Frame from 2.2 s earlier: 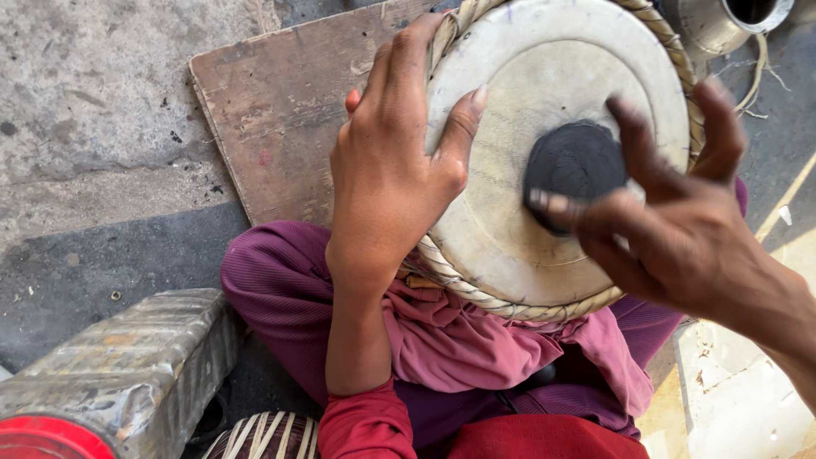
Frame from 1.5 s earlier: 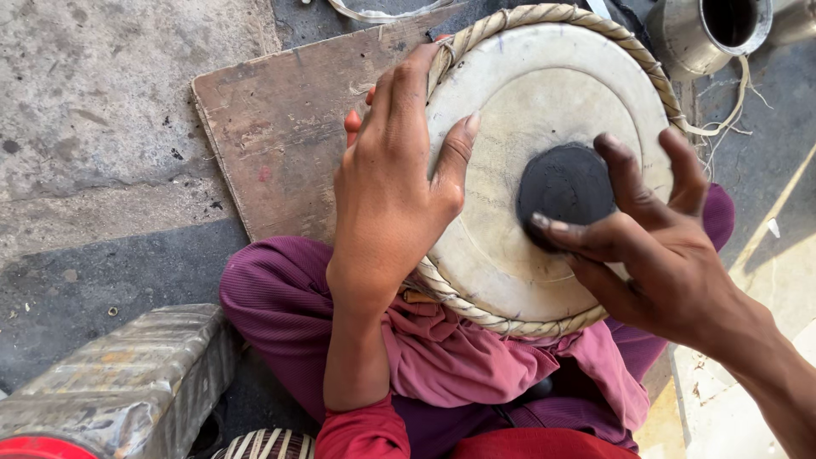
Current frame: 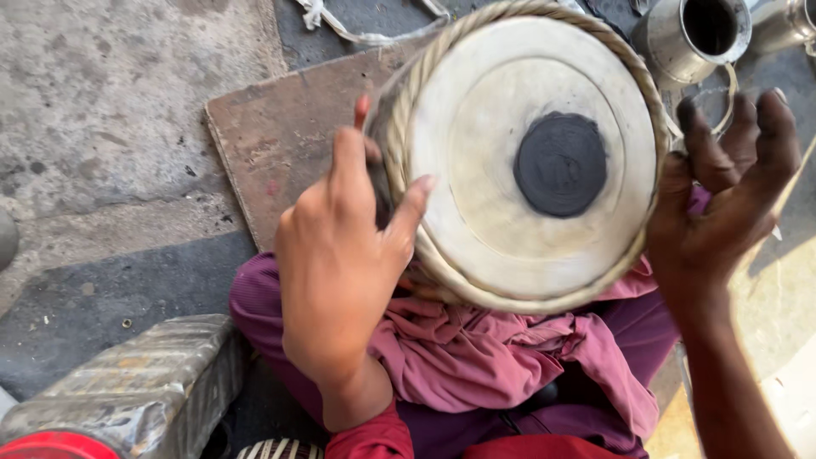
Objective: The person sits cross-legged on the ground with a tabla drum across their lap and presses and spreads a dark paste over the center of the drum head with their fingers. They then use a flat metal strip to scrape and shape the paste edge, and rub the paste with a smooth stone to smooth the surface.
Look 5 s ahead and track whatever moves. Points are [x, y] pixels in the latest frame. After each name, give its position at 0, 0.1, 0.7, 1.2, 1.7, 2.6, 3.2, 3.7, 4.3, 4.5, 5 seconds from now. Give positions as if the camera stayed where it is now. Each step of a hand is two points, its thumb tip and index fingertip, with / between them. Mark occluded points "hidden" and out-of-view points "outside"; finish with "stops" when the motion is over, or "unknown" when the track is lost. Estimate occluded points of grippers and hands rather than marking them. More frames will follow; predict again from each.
tabla drum with black center: [525, 158] [525, 161] [532, 160] [531, 163] [535, 165] [530, 164] [531, 191] [528, 189] [524, 210] [536, 227] [535, 250]
left hand: [418, 172]/[361, 126] [403, 160]/[359, 139] [459, 136]/[429, 86] [458, 134]/[429, 103] [458, 142]/[431, 113] [446, 133]/[418, 114] [432, 124]/[414, 68] [437, 126]/[415, 75] [433, 125]/[422, 88] [441, 142]/[428, 118] [449, 196]/[417, 162]
right hand: [673, 167]/[753, 124] [657, 173]/[707, 127] [562, 204]/[554, 178] [559, 223]/[557, 189] [578, 181]/[579, 150] [619, 190]/[641, 155] [567, 256]/[554, 227] [548, 224]/[524, 201] [580, 328]/[566, 264] [600, 375]/[578, 302] [569, 347]/[546, 312]

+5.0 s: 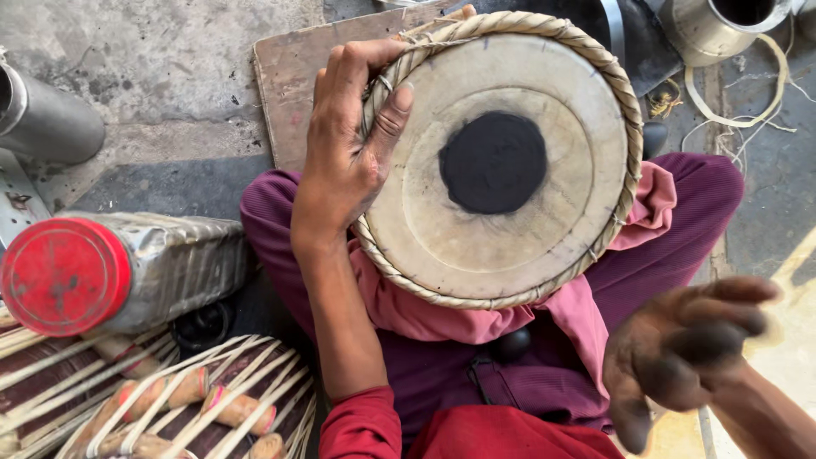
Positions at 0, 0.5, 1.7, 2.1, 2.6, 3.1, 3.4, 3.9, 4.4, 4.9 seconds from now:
tabla drum with black center: [497, 161] [496, 158] [474, 113] [486, 97] stops
flat flexible metal strip: [613, 28] [613, 28] outside [789, 297] [787, 267] [785, 273] [803, 252] [814, 251] [775, 285] [783, 290]
left hand: [418, 96]/[396, 67] [458, 138]/[402, 53] [464, 32]/outside [782, 315]/[779, 270] [740, 291]/[728, 274] [713, 284]/[714, 270] [702, 267]/[693, 263] [710, 274]/[701, 278] [685, 286]/[679, 286] [694, 296]/[696, 282]
right hand: [553, 306]/[530, 262] [556, 310]/[549, 248] [700, 134]/[697, 122] [650, 291]/[636, 277] [775, 311]/[763, 265] [796, 301]/[758, 262] [773, 280]/[774, 250] [778, 289]/[752, 261] [737, 298]/[804, 252] [771, 304]/[774, 273]

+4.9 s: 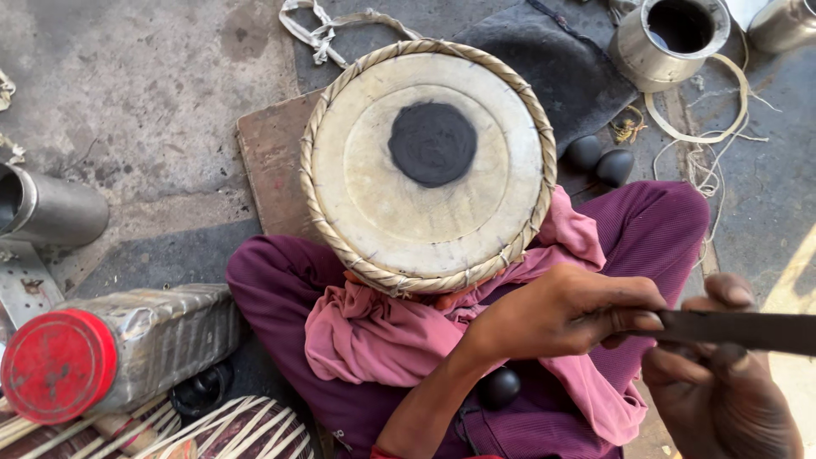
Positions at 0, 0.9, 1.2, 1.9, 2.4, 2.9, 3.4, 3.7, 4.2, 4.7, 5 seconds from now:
flat flexible metal strip: [739, 329] [627, 235] [512, 200] [437, 144] [433, 123] [432, 106] [438, 150] [447, 193] [426, 118] [458, 197] [437, 124]
left hand: [662, 336]/[662, 321] [521, 285]/[530, 253] [415, 275]/[423, 230] [351, 219]/[356, 174] [347, 191]/[344, 141] [355, 172]/[360, 134] [351, 216]/[362, 188] [354, 251]/[366, 220] [344, 177]/[347, 158] [378, 261]/[380, 239] [351, 190]/[355, 172]
right hand: [742, 339]/[745, 304] [733, 121]/[717, 120] [557, 93]/[543, 83] [664, 92]/[637, 53] [535, 151]/[538, 133] [521, 151]/[500, 121] [541, 203]/[512, 172] [558, 216]/[518, 187] [527, 144]/[489, 129] [572, 212]/[522, 189] [557, 151]/[515, 124]

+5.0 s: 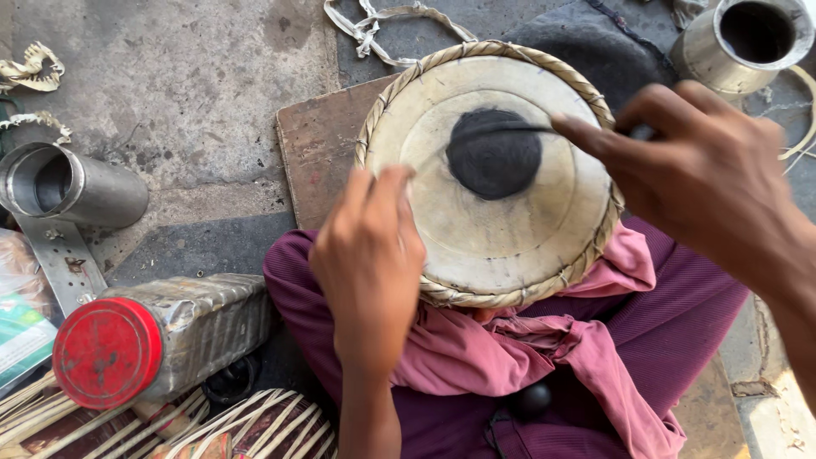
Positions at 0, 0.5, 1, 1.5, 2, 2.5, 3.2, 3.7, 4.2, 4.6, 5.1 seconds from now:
flat flexible metal strip: [495, 130] [522, 179] [769, 127] outside [771, 148] [409, 109] [410, 135] [420, 132] [424, 135] [425, 136] [337, 126]
dark grey cloth: [602, 51] [602, 51] [602, 51] [602, 51] [602, 51] [602, 51] [602, 51] [580, 58] [581, 59] [590, 57] [648, 112]
left hand: [402, 195]/[408, 177] [416, 243]/[428, 215] [646, 284]/[628, 282] [680, 322]/[667, 316] [643, 294]/[627, 295] [441, 208]/[440, 228] [429, 220]/[430, 245] [438, 228]/[436, 251] [440, 233]/[441, 254] [438, 222]/[439, 244] [356, 233]/[354, 243]
right hand: [616, 163]/[574, 134] [627, 194]/[595, 169] [740, 239]/[696, 199] [727, 275]/[670, 239] outside/[763, 133] [617, 91]/[614, 78] [577, 95]/[572, 92] [617, 56]/[626, 26] [635, 23]/[641, 7] [636, 45]/[647, 37] [604, 143]/[602, 119]

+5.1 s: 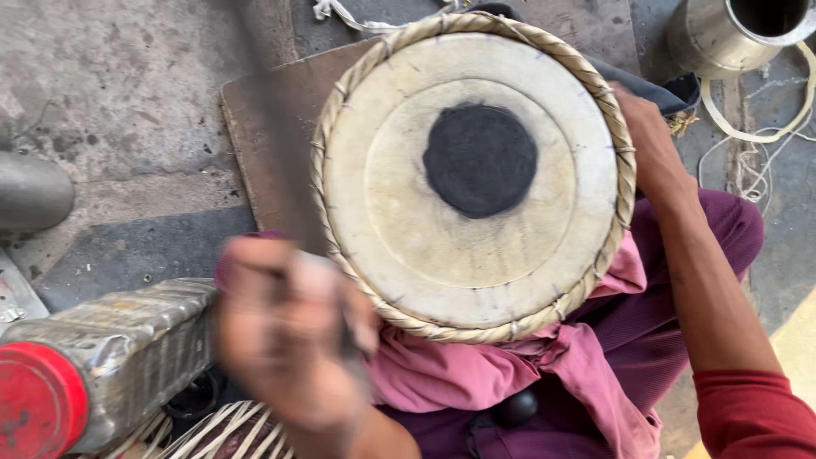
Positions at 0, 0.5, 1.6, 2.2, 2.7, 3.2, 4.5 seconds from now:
tabla drum with black center: [473, 177] [501, 191] [501, 190] [502, 187] [507, 193] [506, 195] [513, 190]
flat flexible metal strip: [278, 128] outside outside outside outside outside outside
left hand: [311, 268]/[310, 274] [359, 63]/[363, 77] [350, 52]/[355, 69] [350, 52]/[352, 68] [360, 60]/[358, 67] [351, 62]/[352, 72] [368, 74]/[362, 68]
right hand: [591, 120]/[591, 93] [519, 272]/[507, 193] [545, 234]/[540, 166] [533, 238]/[529, 169] [517, 254]/[522, 184] [540, 241]/[540, 172] [497, 255]/[496, 182]

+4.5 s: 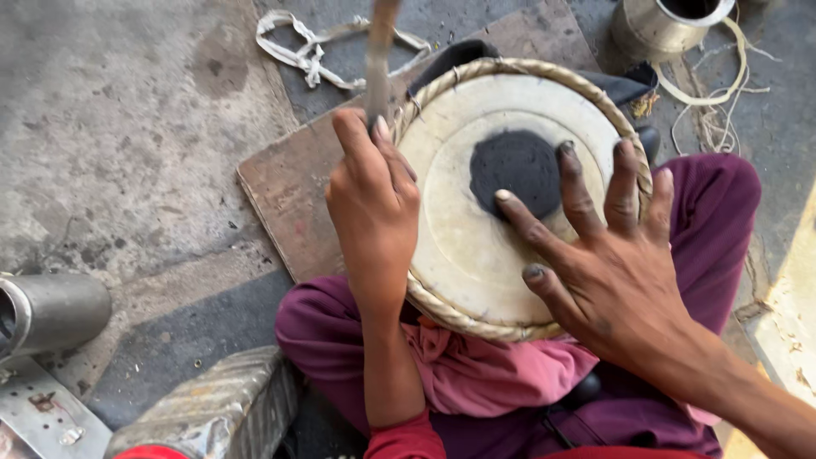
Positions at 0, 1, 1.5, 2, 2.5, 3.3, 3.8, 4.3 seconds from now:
tabla drum with black center: [520, 199] [536, 191] [530, 190] stops
flat flexible metal strip: [379, 57] [390, 72] [381, 84] [367, 88] [368, 90] [362, 90] [361, 79] [365, 77]
left hand: [380, 130]/[374, 126] [388, 143]/[366, 132] [385, 148]/[369, 141] [378, 141]/[368, 142] [375, 144]/[368, 148] [366, 146]/[360, 152] [366, 142]/[358, 147] [368, 137]/[362, 142]
right hand: [525, 259]/[506, 196] [565, 253]/[518, 215] [536, 279]/[505, 215] [540, 292]/[502, 227] [550, 271]/[537, 189] [541, 296]/[522, 220] [518, 279]/[501, 212] [517, 274]/[494, 208]

